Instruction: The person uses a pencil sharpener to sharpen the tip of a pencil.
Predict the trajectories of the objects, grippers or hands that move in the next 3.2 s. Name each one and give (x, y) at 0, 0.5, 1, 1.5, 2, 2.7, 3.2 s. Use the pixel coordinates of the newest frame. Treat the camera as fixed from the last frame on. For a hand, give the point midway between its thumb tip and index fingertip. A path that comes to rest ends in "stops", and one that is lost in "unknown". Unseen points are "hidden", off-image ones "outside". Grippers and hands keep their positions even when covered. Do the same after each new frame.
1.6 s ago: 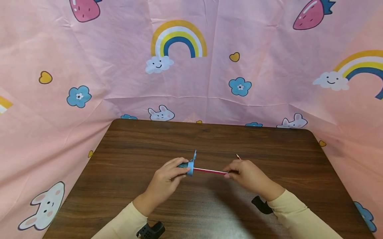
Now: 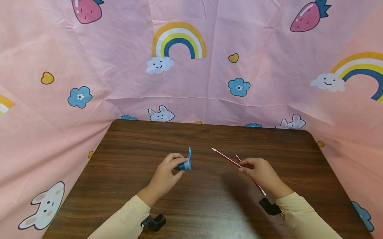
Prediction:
red striped pencil: (232, 161) (243, 158) (251, 157) (260, 159) (267, 165) (269, 167) (269, 168)
right hand: (232, 168) (243, 166) (250, 166) (257, 167) (264, 170) (266, 173) (267, 172)

